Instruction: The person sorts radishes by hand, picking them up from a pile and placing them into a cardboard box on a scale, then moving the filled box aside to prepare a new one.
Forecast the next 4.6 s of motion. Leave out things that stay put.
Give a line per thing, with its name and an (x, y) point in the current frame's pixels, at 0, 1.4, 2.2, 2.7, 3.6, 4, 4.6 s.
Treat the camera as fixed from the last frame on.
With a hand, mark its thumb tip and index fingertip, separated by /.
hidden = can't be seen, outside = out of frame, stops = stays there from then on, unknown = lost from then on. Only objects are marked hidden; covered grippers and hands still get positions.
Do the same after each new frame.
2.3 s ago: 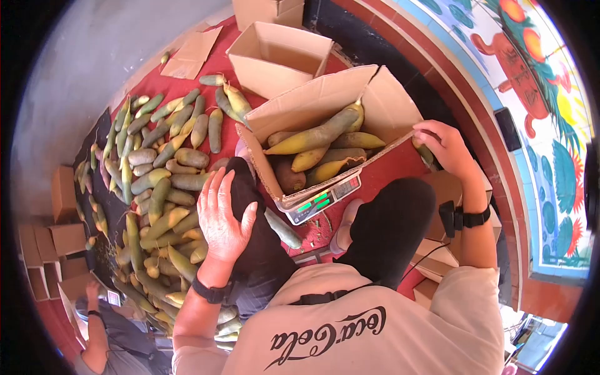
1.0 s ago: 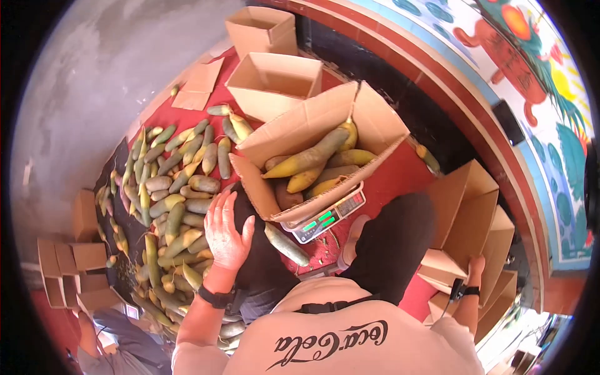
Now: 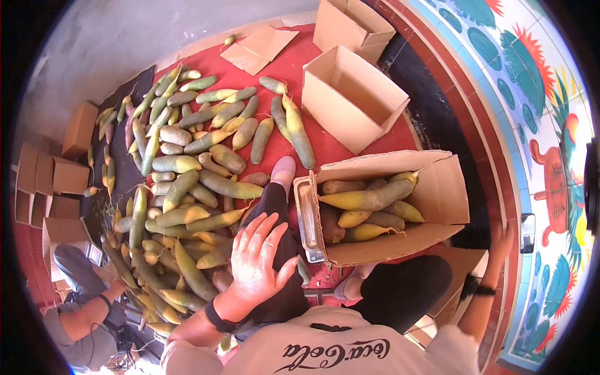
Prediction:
pair of nested empty cardboard boxes: (455, 281) (454, 298) (513, 284) (544, 98) (380, 54) (380, 59) (376, 54)
left hand: (296, 257)/(283, 226) (310, 265)/(297, 237) (300, 270)/(288, 240) (288, 269)/(274, 239) (273, 256)/(262, 232) (274, 257)/(265, 236) (293, 262)/(283, 241)
right hand: (500, 226)/(508, 221) (464, 312)/(468, 309) (519, 340)/(525, 337) unknown

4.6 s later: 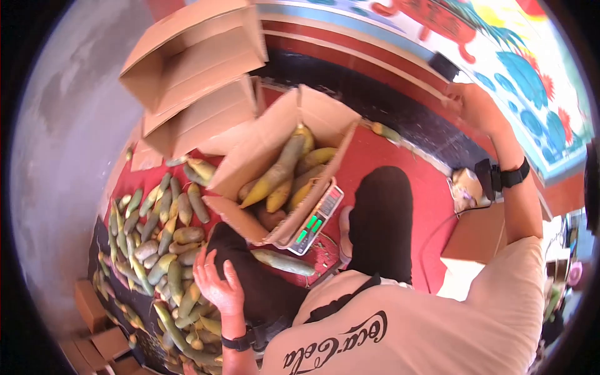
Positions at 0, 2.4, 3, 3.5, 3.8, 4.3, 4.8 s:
single empty cardboard box: (473, 246) (406, 158) (472, 37) outside (156, 7) (155, 25) (86, 88)
left hand: (227, 261)/(213, 253) (231, 266)/(209, 257) (232, 262)/(212, 253) (224, 267)/(204, 258) (220, 266)/(201, 257) (222, 267)/(203, 258) (227, 267)/(206, 258)
right hand: (444, 105)/(445, 99) (424, 190)/(431, 183) (490, 139)/(496, 129) outside (216, 11)/(212, 4) (227, 19)/(211, 8) (242, 211)/(205, 210)

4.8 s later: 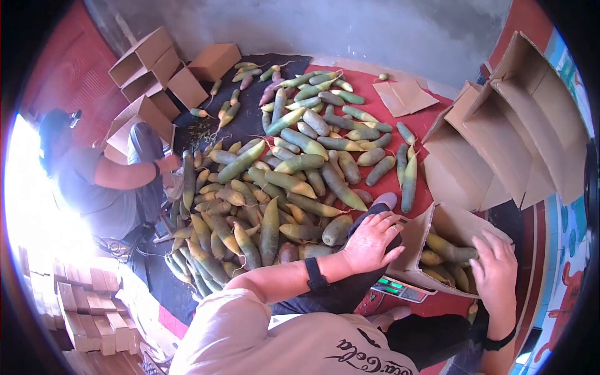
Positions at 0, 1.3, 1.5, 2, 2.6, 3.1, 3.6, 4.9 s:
long pale green radish: hidden (361, 292) (361, 292) (361, 292) (361, 292) hidden hidden (291, 209)
left hand: (400, 249)/(400, 226) (403, 250)/(408, 235) (402, 251)/(404, 234) (405, 252)/(409, 236) (327, 237)/(334, 229) (357, 247)/(364, 238) (352, 249)/(358, 240) (266, 216)/(276, 198)
right hand: (476, 265)/(479, 240) (464, 339)/(470, 332) (466, 337)/(470, 332) (457, 346)/(466, 340) (462, 333)/(470, 323) (464, 345)/(470, 338) stops

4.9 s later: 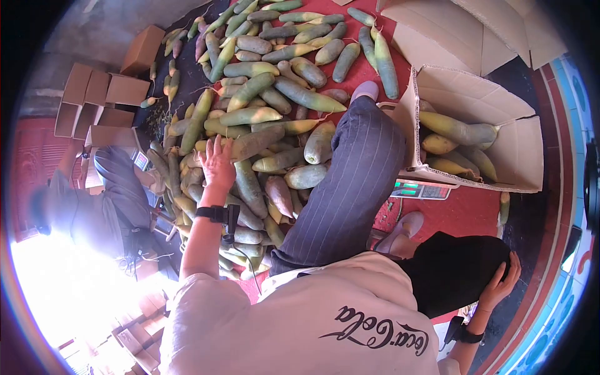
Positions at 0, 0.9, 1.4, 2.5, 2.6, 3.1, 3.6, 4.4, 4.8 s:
long pale green radish: (249, 144) (248, 136) (252, 132) (275, 215) stops
short thick green radish: (320, 142) (320, 142) (320, 142) (323, 136) (324, 135) (265, 119) (215, 145) (217, 172) (227, 234)
left hand: (229, 164)/(230, 140) (238, 150)/(226, 127) (250, 146)/(239, 123) (326, 156)/(311, 129) (325, 151)/(308, 129) (257, 145)/(235, 129) (238, 168)/(222, 154) (368, 235)/(405, 221) outside

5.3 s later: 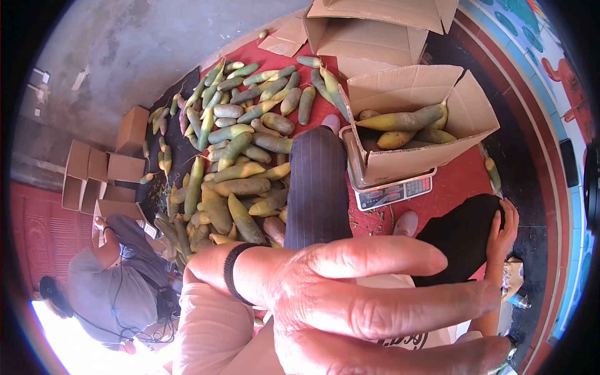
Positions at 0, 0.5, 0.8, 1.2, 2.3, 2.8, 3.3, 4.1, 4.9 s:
left hand: (453, 356)/(470, 336) (404, 352)/(424, 332) (400, 352)/(419, 335) (408, 340)/(428, 324) (415, 293)/(441, 289) (400, 277)/(430, 287) (408, 330)/(433, 301) (404, 326)/(436, 279) (354, 345)/(416, 274)

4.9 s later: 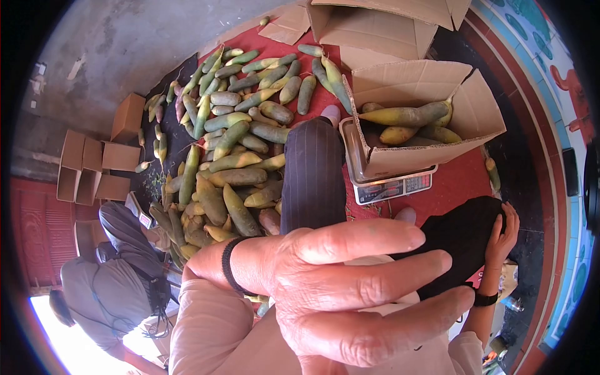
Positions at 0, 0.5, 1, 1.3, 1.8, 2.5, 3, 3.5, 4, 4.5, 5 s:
open cardboard box of radishes: (420, 115) (420, 115) (420, 115) (420, 115) (420, 115) (420, 115) (456, 122) (458, 131) (551, 228) (509, 299) (472, 304)
left hand: (357, 366)/(429, 298) outside/(438, 289) outside/(435, 282) outside/(443, 274) outside/(434, 263) (369, 116)/(367, 87) (357, 102)/(346, 116) (358, 101)/(353, 107) (493, 129)/(488, 130) (484, 243)/(478, 240) (537, 238)/(528, 234)

